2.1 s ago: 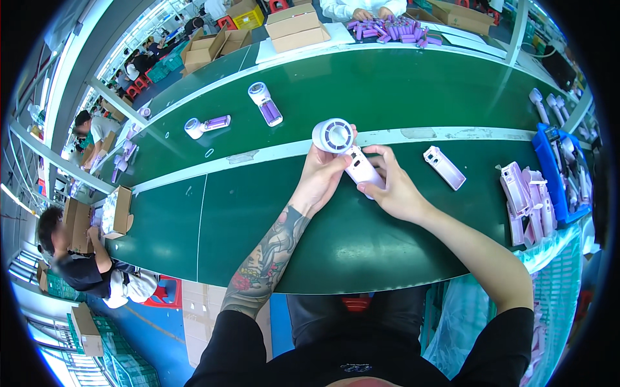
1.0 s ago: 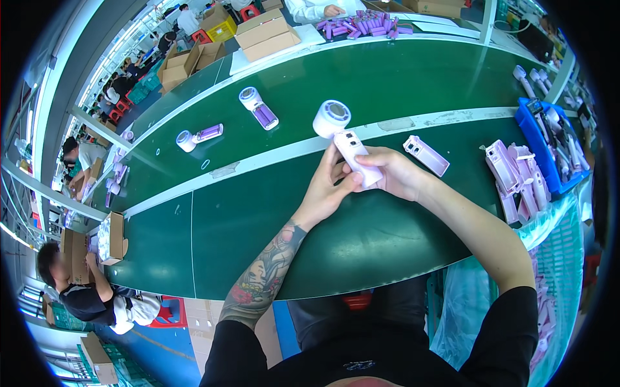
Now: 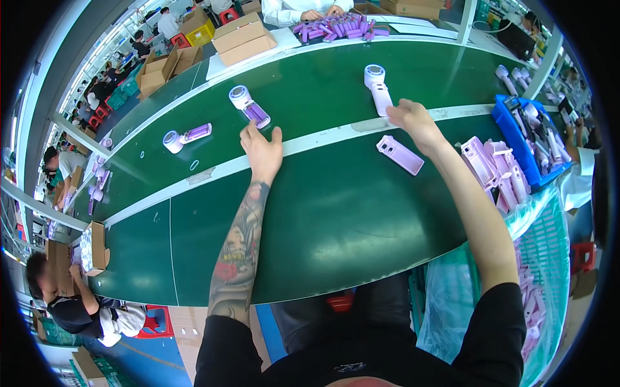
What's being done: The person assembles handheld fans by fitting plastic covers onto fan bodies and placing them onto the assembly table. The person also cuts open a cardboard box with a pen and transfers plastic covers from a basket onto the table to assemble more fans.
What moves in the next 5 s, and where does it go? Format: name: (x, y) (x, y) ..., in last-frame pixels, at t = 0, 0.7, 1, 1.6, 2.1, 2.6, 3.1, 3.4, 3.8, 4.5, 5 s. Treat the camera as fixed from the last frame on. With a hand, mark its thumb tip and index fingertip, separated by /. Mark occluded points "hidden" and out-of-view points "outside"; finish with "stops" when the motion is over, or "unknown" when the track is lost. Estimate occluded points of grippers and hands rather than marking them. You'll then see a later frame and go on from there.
lilac handheld fan: (249, 106) (298, 116) (307, 123) (310, 131) (327, 127) (331, 131) (339, 130) (348, 127) (353, 126) (397, 76) (397, 76)
pink plastic cover: (400, 155) (375, 128) (362, 143) (340, 142) (337, 148) (342, 143) (340, 147) (343, 143) hidden hidden hidden
left hand: (278, 130)/(260, 119) (293, 118)/(299, 114) (303, 126)/(312, 123) (313, 127)/(325, 122) (340, 139)/(339, 122) (353, 150)/(342, 127) (357, 152)/(341, 122) (366, 163)/(346, 126) (356, 152)/(349, 125) (348, 150)/(353, 143) (338, 150)/(342, 143)
right hand: (387, 104)/(392, 104) (365, 146)/(361, 131) (358, 150)/(354, 145) (353, 155)/(350, 130) (349, 157)/(344, 129) (354, 161)/(349, 142) (345, 150)/(338, 148) (346, 146)/(338, 153) (355, 123)/(347, 139) (466, 119)/(459, 109) (475, 122)/(474, 97)

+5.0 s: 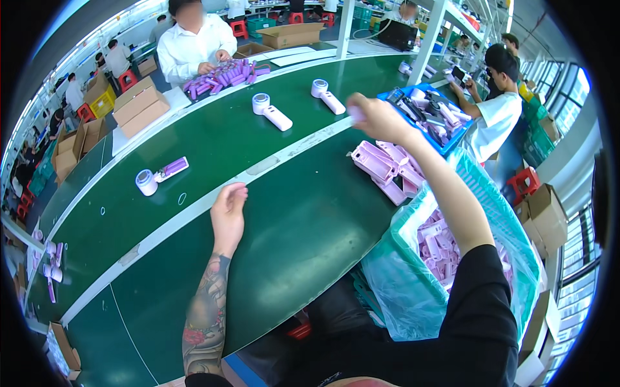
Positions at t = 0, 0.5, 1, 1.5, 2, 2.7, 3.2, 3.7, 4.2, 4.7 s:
lilac handheld fan: (161, 175) (161, 175) (169, 174) (202, 191) (231, 181) (230, 180) (236, 185) (236, 184) (232, 181) (243, 170)
pink plastic cover: (356, 114) (245, 205) (237, 217) (254, 179) (248, 187) (244, 190) (256, 189) (253, 199) (251, 189) (261, 184)
left hand: (241, 195)/(243, 187) (154, 189)/(132, 193) (169, 174)/(160, 172) (182, 176)/(189, 172) (228, 179)/(224, 166) (239, 191)/(228, 166) (246, 195)/(238, 170) (245, 193)/(235, 165) (259, 197)/(250, 178) (269, 196)/(255, 171)
right hand: (361, 126)/(354, 105) (260, 210)/(250, 194) (253, 223)/(244, 211) (264, 190)/(249, 173) (255, 200)/(245, 180) (259, 202)/(250, 184) (264, 202)/(249, 178) (256, 204)/(248, 180) (259, 204)/(256, 182) (256, 180)/(248, 181)

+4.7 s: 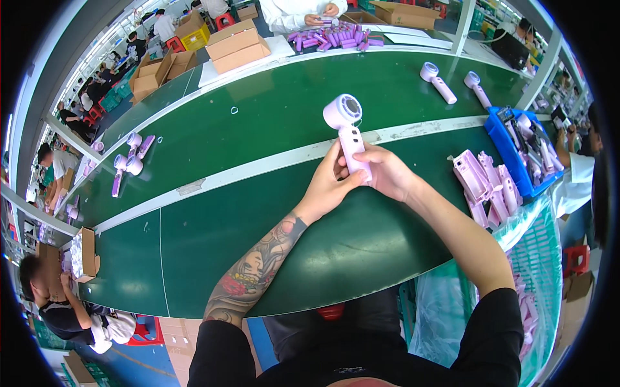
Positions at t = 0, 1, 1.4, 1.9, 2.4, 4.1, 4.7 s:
lilac handheld fan: (350, 137) (346, 138) (357, 117) (467, 91) stops
left hand: (361, 170)/(352, 138) (361, 174)/(347, 136) (352, 165)/(350, 151) (200, 132)/(348, 103) (68, 300)/(64, 193) unknown
right hand: (353, 150)/(343, 147) (347, 148)/(340, 158) (378, 121)/(367, 126) (362, 133)/(353, 126) (369, 138)/(360, 133) (493, 257)/(498, 245) (489, 260)/(493, 250)

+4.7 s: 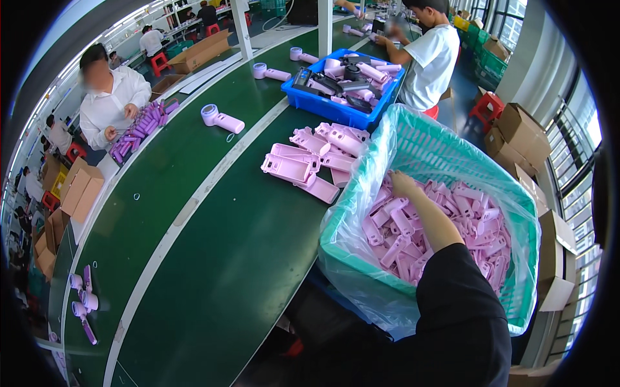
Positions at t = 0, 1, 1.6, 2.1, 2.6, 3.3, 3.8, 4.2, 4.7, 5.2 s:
handful of pink plastic covers: hidden hidden hidden (413, 183) (274, 170) (262, 209) stops
handful of pink plastic covers: hidden hidden hidden hidden hidden hidden hidden hidden (371, 227) (422, 178)
left hand: outside outside outside (195, 269)/(193, 257) (203, 272)/(199, 261) (205, 272)/(202, 260) (199, 275)/(199, 265) (198, 276)/(197, 266) (199, 275)/(199, 265) (204, 275)/(203, 264)
right hand: (392, 191)/(390, 180) (389, 225)/(384, 194) (389, 222)/(383, 203) (405, 195)/(401, 182) (300, 162)/(266, 145) (403, 138)/(399, 143) (365, 215)/(369, 191) (358, 253)/(359, 216) (360, 239)/(365, 209) (413, 185)/(414, 157)

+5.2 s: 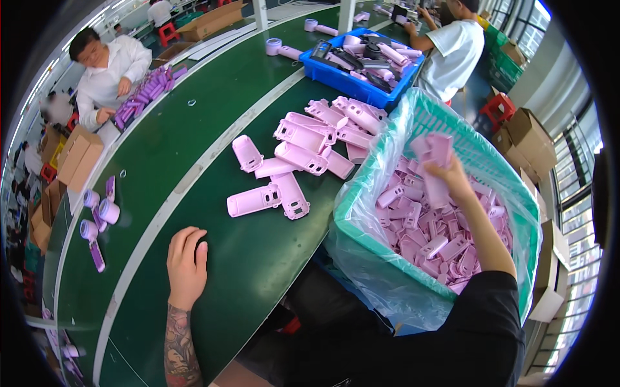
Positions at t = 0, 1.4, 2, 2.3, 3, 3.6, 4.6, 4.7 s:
lilac handheld fan: (109, 203) (109, 203) (130, 181) (140, 222) (143, 225) (156, 215) (157, 192) (158, 194)
handful of pink plastic covers: (435, 164) (309, 145) stops
pink plastic cover: hidden (184, 201) (179, 189) (180, 209) (181, 216) (188, 207) (183, 194) (184, 197)
left hand: (205, 246)/(205, 234) (149, 214)/(132, 210) (127, 183)/(128, 191) (121, 219)/(136, 203) (165, 214)/(155, 195) (182, 216)/(168, 192) (207, 214)/(174, 190) (208, 216)/(174, 192)
right hand: (426, 170)/(429, 143) (170, 203)/(184, 198) (187, 199)/(178, 183) (190, 217)/(176, 199) (192, 220)/(176, 207) (196, 219)/(192, 201) (177, 202)/(178, 204) (174, 205)/(177, 206)

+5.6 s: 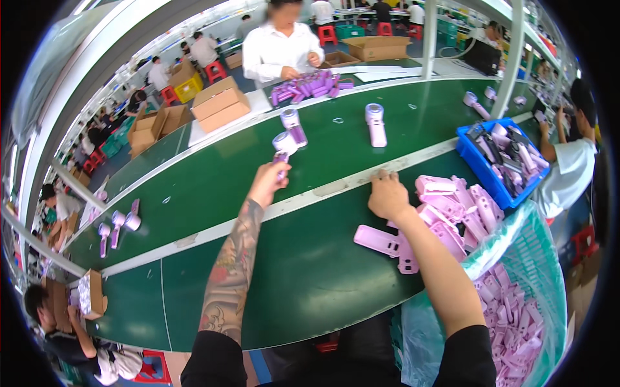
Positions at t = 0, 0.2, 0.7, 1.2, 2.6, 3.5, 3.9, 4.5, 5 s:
lilac handheld fan: (283, 155) (268, 188) (263, 196) (271, 195) (295, 192) (277, 171) (282, 153) stops
lilac handheld fan: (294, 127) (294, 127) (294, 127) (294, 127) (294, 127) (294, 127) (294, 127) (358, 115) (310, 179)
pink plastic cover: (370, 180) (365, 177) (324, 203) (321, 194) (314, 205) hidden hidden hidden hidden
pink plastic cover: hidden hidden hidden hidden hidden hidden (430, 187) (438, 190) (345, 179)
left hand: (290, 166)/(283, 161) (286, 189)/(283, 181) (279, 189)/(287, 188) (276, 190)/(291, 183) (322, 209)/(310, 180) (281, 182)/(275, 174) (301, 142)/(288, 127) (347, 128)/(342, 130) (303, 179)/(309, 176)
right hand: (377, 191)/(377, 178) (364, 188)/(362, 172) (331, 197)/(340, 181) (332, 210)/(326, 186) (315, 213)/(311, 197) (387, 190)/(375, 169) (439, 199)/(430, 180) (444, 201)/(437, 181) (344, 174)/(341, 173)

